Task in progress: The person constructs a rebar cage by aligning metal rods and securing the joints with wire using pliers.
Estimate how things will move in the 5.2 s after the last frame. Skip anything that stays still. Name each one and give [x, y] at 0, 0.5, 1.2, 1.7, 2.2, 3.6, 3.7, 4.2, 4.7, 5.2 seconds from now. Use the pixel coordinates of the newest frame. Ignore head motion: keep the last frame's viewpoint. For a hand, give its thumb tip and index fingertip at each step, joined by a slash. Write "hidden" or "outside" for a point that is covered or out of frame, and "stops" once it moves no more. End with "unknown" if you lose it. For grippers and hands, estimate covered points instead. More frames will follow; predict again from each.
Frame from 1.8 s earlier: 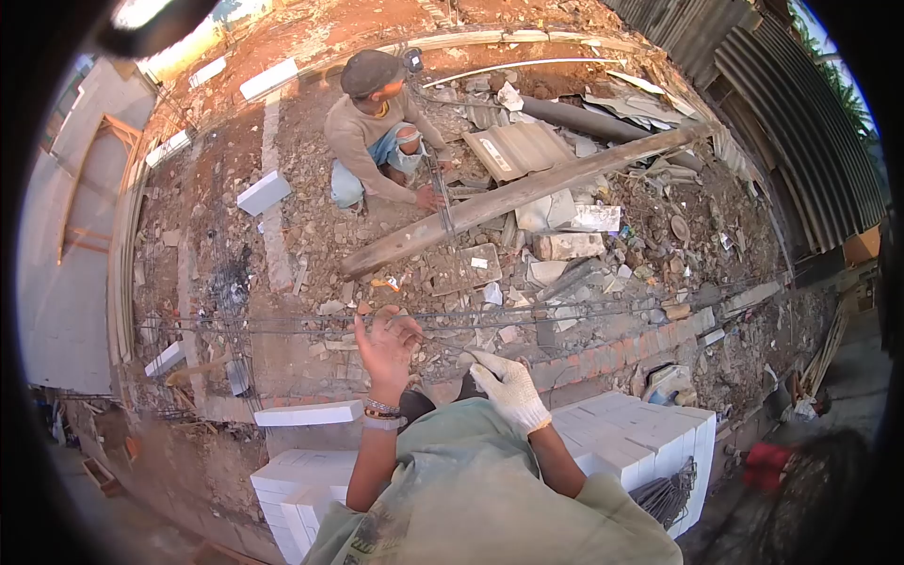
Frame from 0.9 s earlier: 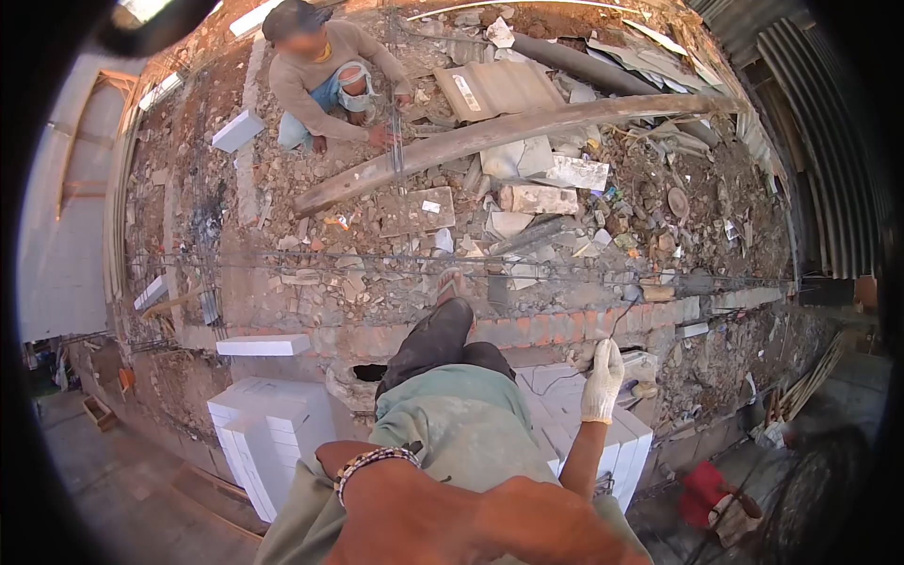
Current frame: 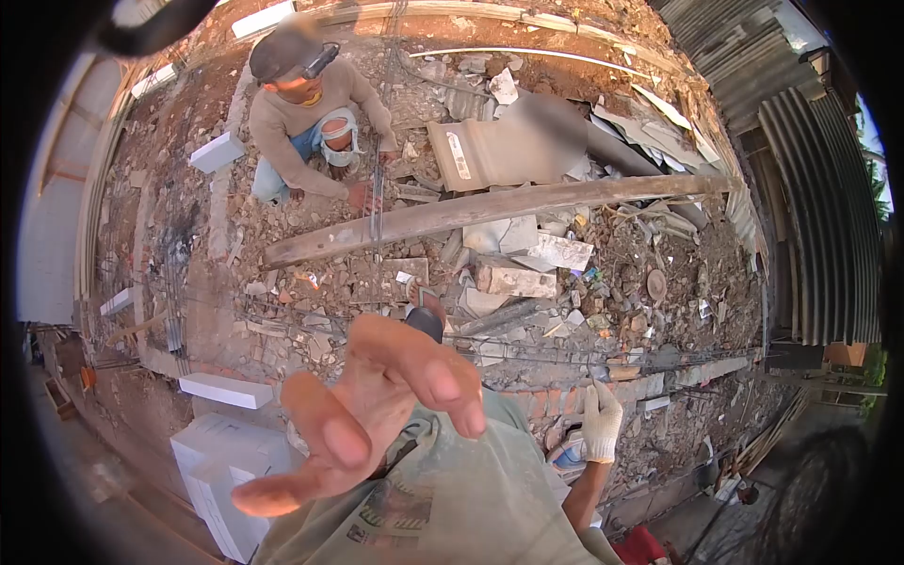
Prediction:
thin tie wire: [533, 434] [477, 302] [402, 130] [403, 153] hidden [390, 153] [393, 151] [416, 148] [435, 146] [435, 153]
pliers with black and orange handles: hidden hidden hidden hidden [503, 246] [410, 227] [406, 227] [407, 225] [402, 217] [402, 217]
long steel rebar cage: [377, 184] [377, 184] [377, 184] [377, 184] [377, 184] [377, 184] [377, 184] [377, 184] [377, 184] [377, 164]
left hand: [261, 503]/[350, 419] [394, 184]/[379, 183] [365, 155]/[364, 173] [459, 239]/[483, 237] [484, 255]/[491, 244] [389, 256]/[397, 253] [393, 261]/[397, 257] [396, 253]/[402, 259] [385, 230]/[376, 238] [382, 231]/[375, 242]
right hand: [591, 391]/[591, 386] [515, 219]/[522, 230] [404, 119]/[413, 119] [408, 137]/[415, 140] [388, 189]/[391, 189] [397, 145]/[400, 141] [401, 143]/[405, 138] [414, 143]/[413, 139] [412, 168]/[416, 166] [408, 167]/[410, 171]

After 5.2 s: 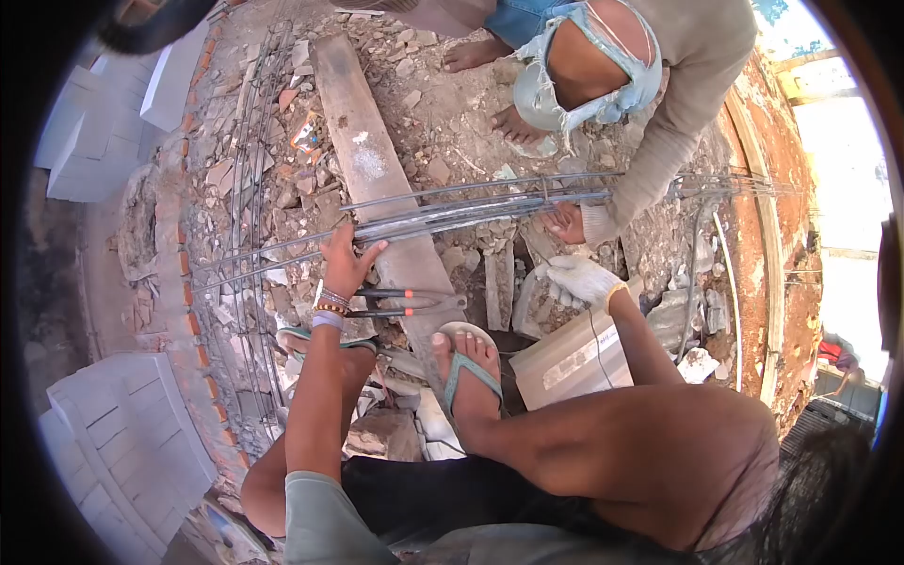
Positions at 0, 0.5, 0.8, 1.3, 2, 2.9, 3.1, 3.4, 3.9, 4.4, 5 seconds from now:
thin tie wire: [595, 332] [587, 336] [585, 339] [580, 340] [601, 352] [591, 354] [591, 350] [600, 352] [594, 342] [597, 334] [600, 323]
long steel rebar cage: [544, 196] [545, 197] [542, 195] [540, 196] [531, 194] [531, 195] [531, 198] [532, 202] [535, 205] [536, 207] [522, 217]
left hand: [384, 246]/[358, 236] [389, 246]/[364, 227] [385, 249]/[367, 237] [468, 237]/[465, 212] [473, 231]/[472, 214] [490, 231]/[478, 214] [504, 230]/[495, 208] [532, 225]/[513, 203] [522, 206]/[508, 211] [521, 208]/[505, 216] [507, 222]/[507, 215]
right hand: [549, 272]/[542, 277] [541, 261]/[543, 271] [544, 276]/[536, 281] [534, 277]/[526, 283] [566, 276]/[554, 278] [551, 263]/[543, 257] [553, 261]/[544, 253] [567, 247]/[558, 238] [554, 230]/[545, 221] [547, 230]/[540, 220] [556, 245]/[550, 237]

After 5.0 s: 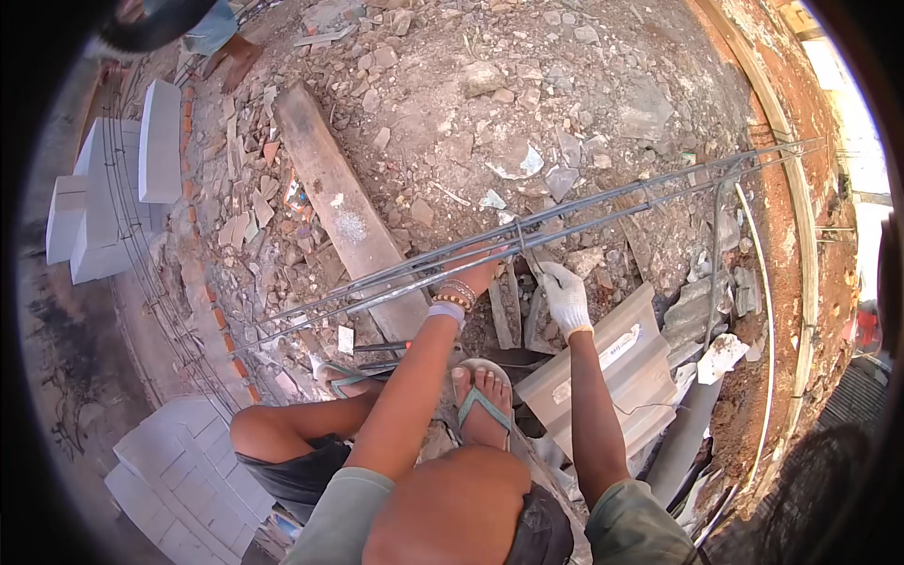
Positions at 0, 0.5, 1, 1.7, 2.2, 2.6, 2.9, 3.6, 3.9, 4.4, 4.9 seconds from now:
thin tie wire: [596, 353] [604, 379] [600, 365] [597, 355] [604, 361] [601, 362] [596, 366] [590, 359] [593, 363] [595, 362] [571, 390]
left hand: [496, 258]/[497, 247] [496, 252]/[494, 242] [493, 253]/[488, 250] [510, 255]/[516, 232] [518, 253]/[512, 232] [513, 259]/[507, 247] [510, 256]/[503, 245] [519, 264]/[504, 243] [525, 269]/[507, 244] [527, 274]/[498, 264] [527, 266]/[500, 263]
right hand: [547, 276]/[541, 267] [539, 256]/[534, 248] [525, 253]/[521, 250] [524, 252]/[520, 248] [528, 246]/[523, 238] [531, 252]/[521, 250] [528, 249]/[521, 247] [529, 255]/[524, 254] [529, 256]/[527, 253] [535, 277]/[532, 270] [516, 295]/[525, 278]

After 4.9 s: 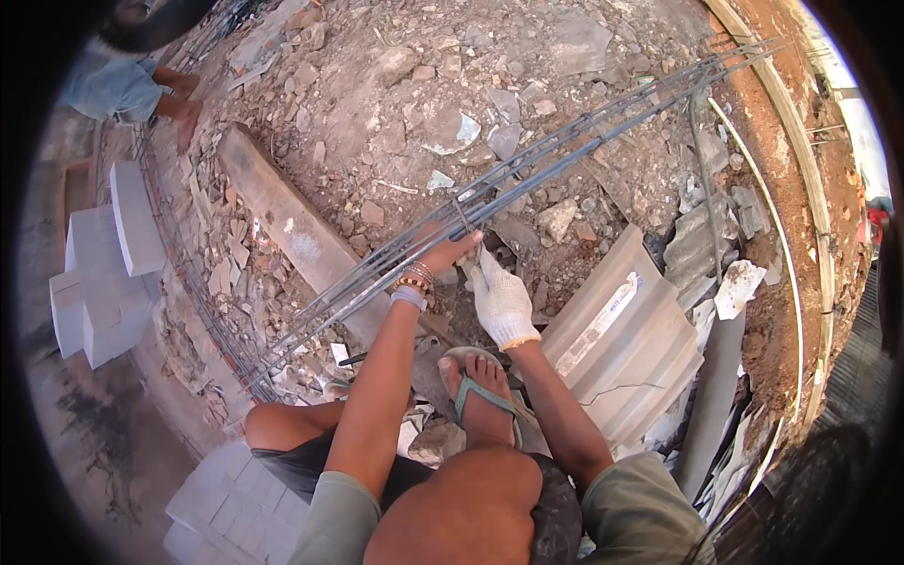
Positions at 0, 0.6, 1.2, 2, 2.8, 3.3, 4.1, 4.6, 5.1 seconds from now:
thin tie wire: [558, 364] [532, 354] hidden hidden hidden hidden hidden hidden hidden
pliers with black and orange handles: [352, 362] [352, 362] [379, 372] [408, 383] [518, 290] [515, 287] [511, 279] [521, 287] [519, 285]
left hand: [484, 240]/[459, 244] [484, 245]/[455, 253] [483, 243]/[459, 253] [486, 247]/[454, 258] [477, 272]/[454, 240] [483, 281]/[462, 242] [479, 288]/[468, 262] [483, 261]/[457, 238] [473, 277]/[467, 239]
right hand: [475, 273]/[484, 252] [431, 353]/[421, 324] [413, 395]/[403, 368] [407, 395]/[409, 376] [514, 305]/[513, 284] [522, 311]/[518, 271] [518, 303]/[515, 262] [523, 310]/[521, 271] [522, 305]/[522, 267]

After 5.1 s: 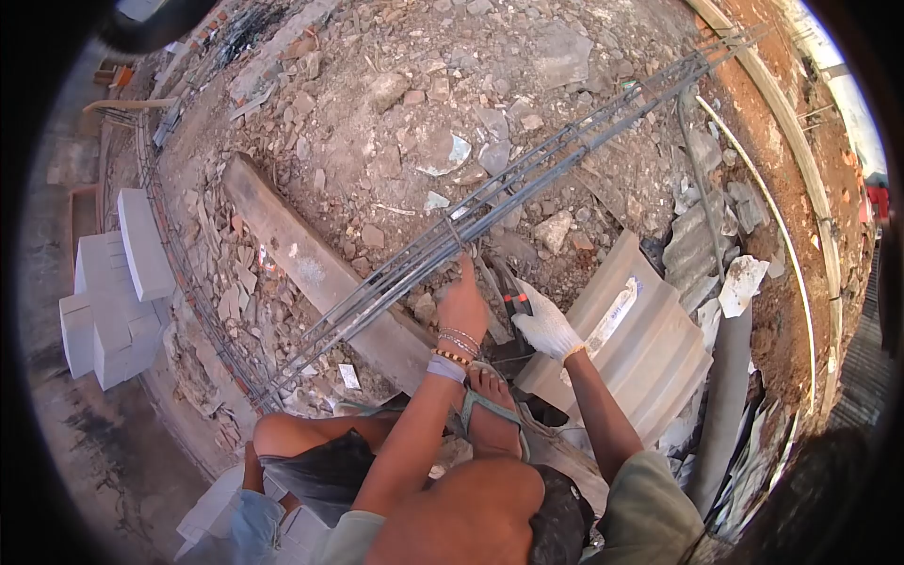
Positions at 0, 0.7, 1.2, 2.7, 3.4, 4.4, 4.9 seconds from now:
thin tie wire: hidden [543, 365] [540, 363] [528, 371] [527, 401] stops
pliers with black and orange handles: [514, 297] [506, 300] [495, 303] [519, 281] [514, 250] [510, 300] [508, 299]
left hand: [471, 292]/[463, 255] [464, 270]/[461, 254] [463, 270]/[461, 255] [461, 270]/[458, 253] [462, 283]/[462, 255] stops
right hand: [519, 317]/[518, 280] [515, 324]/[506, 285] [500, 327]/[491, 296] [523, 291]/[529, 278] [537, 236]/[532, 223] [516, 318]/[511, 313] [517, 316]/[507, 275]

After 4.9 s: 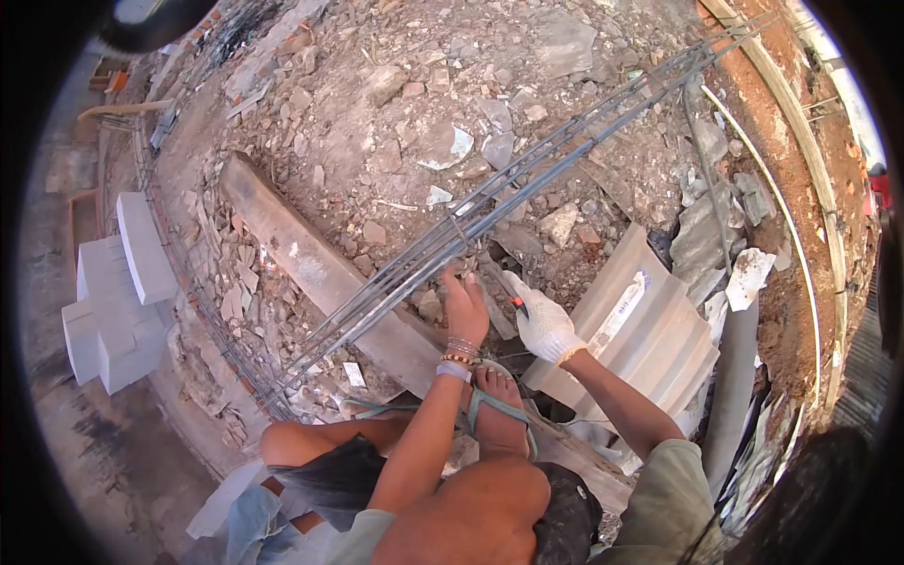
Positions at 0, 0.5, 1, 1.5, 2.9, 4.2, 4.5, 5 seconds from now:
thin tie wire: [534, 407] [534, 408] [534, 410] [536, 410] [536, 410] [554, 380] [547, 388] [558, 388]
pliers with black and orange handles: [514, 297] [514, 300] [514, 300] [515, 295] [509, 289] [499, 310] [506, 308] [524, 286]
left hand: [470, 274]/[451, 258] [472, 275]/[454, 265] [471, 274]/[456, 265] [471, 274]/[458, 264] [469, 275]/[460, 269] [496, 248]/[496, 274] [494, 244]/[495, 269] [504, 236]/[512, 263]
right hand: [524, 314]/[513, 272] [526, 323]/[515, 304] [531, 319]/[517, 293] [529, 316]/[515, 288] [517, 305]/[515, 290] [505, 326]/[487, 338] [499, 331]/[500, 346] [527, 315]/[547, 298]

